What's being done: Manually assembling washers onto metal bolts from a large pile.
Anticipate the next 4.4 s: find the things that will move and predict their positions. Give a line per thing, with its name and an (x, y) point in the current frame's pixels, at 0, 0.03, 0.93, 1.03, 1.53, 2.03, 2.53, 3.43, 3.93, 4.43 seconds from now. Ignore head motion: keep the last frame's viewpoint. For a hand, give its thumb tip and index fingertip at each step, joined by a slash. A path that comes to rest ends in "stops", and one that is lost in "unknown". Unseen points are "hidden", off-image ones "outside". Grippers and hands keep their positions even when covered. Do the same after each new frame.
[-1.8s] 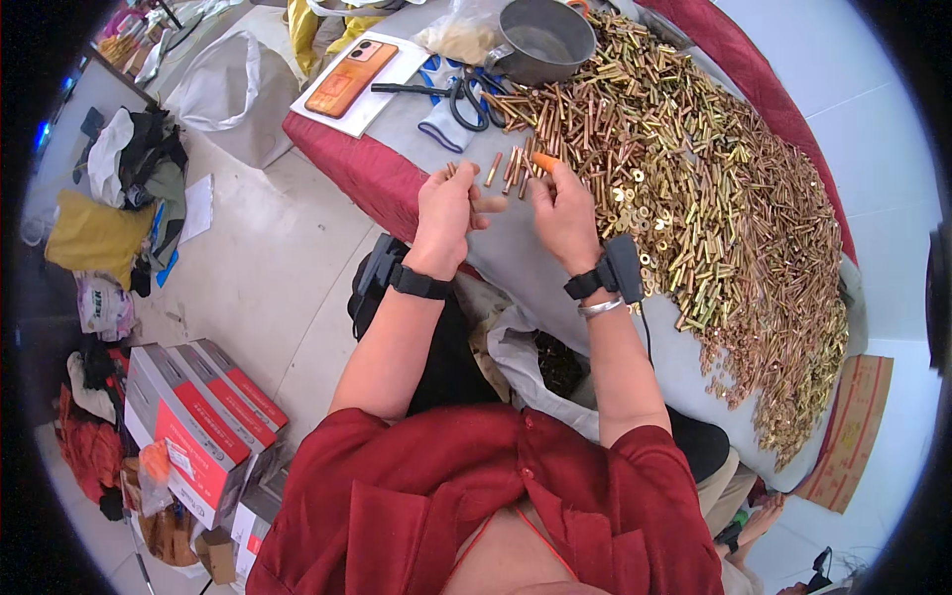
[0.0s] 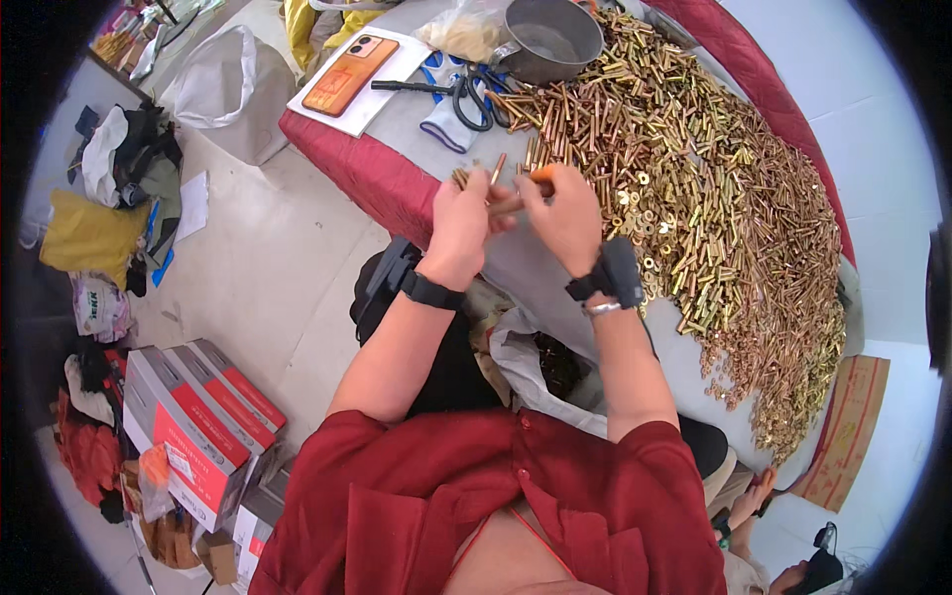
bunch of copper-colored bolts: (463, 180) (455, 178) (458, 198) (470, 205) (468, 196) (470, 199) (486, 202) (489, 202) (485, 196) (463, 192)
left hand: (480, 171)/(491, 179) (475, 168)/(484, 175) (449, 158)/(463, 165) (473, 165)/(490, 171) (472, 165)/(476, 174) (475, 174)/(480, 167) (490, 175)/(495, 174) (495, 172)/(505, 187) (490, 168)/(501, 172) (466, 162)/(470, 176)
right hand: (519, 187)/(534, 185) (515, 183)/(533, 181) (497, 177)/(510, 173) (480, 186)/(494, 182) (536, 168)/(553, 172) (525, 187)/(536, 182) (532, 191)/(540, 184) (539, 183)/(543, 173) (529, 170)/(523, 158) (533, 164)/(533, 153)

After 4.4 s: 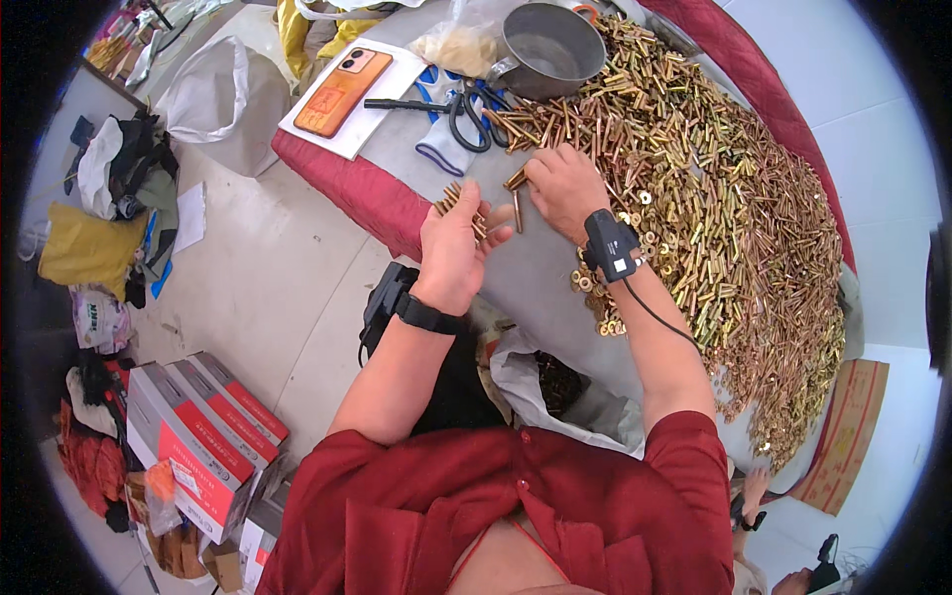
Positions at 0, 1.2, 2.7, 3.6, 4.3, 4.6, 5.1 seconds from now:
bunch of copper-colored bolts: (466, 214) (466, 200) (508, 233) (475, 213) (497, 225) (475, 214) (473, 211)
left hand: (468, 183)/(472, 196) (476, 177)/(497, 189) (529, 206)/(541, 220) (493, 197)/(492, 197) (523, 208)/(527, 213) (494, 193)/(493, 194) (493, 200)/(488, 193)
right hand: (537, 183)/(537, 172) (488, 215)/(498, 196) (564, 235)/(555, 221) (526, 172)/(519, 155) (538, 176)/(538, 158) (490, 130)/(500, 109) (538, 197)/(538, 181)

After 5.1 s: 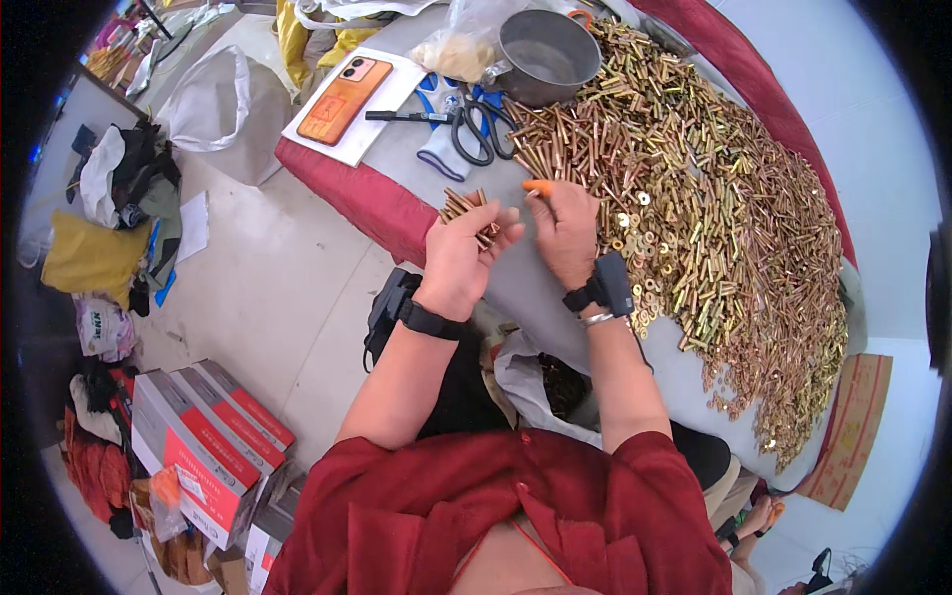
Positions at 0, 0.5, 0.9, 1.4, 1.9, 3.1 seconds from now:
bunch of copper-colored bolts: (472, 216) (502, 225) (506, 228) (496, 228) (479, 226) (515, 231)
yellow-green metal sleeve: hidden (540, 219) (548, 201) hidden hidden hidden
left hand: (490, 205)/(486, 198) (510, 212)/(521, 210) (528, 222)/(532, 214) (509, 210)/(508, 214) (490, 205)/(487, 206) (524, 214)/(531, 202)
right hand: (535, 200)/(534, 185) (551, 214)/(536, 207) (566, 203)/(561, 186) (527, 169)/(539, 151) (534, 210)/(533, 190) (545, 214)/(544, 189)

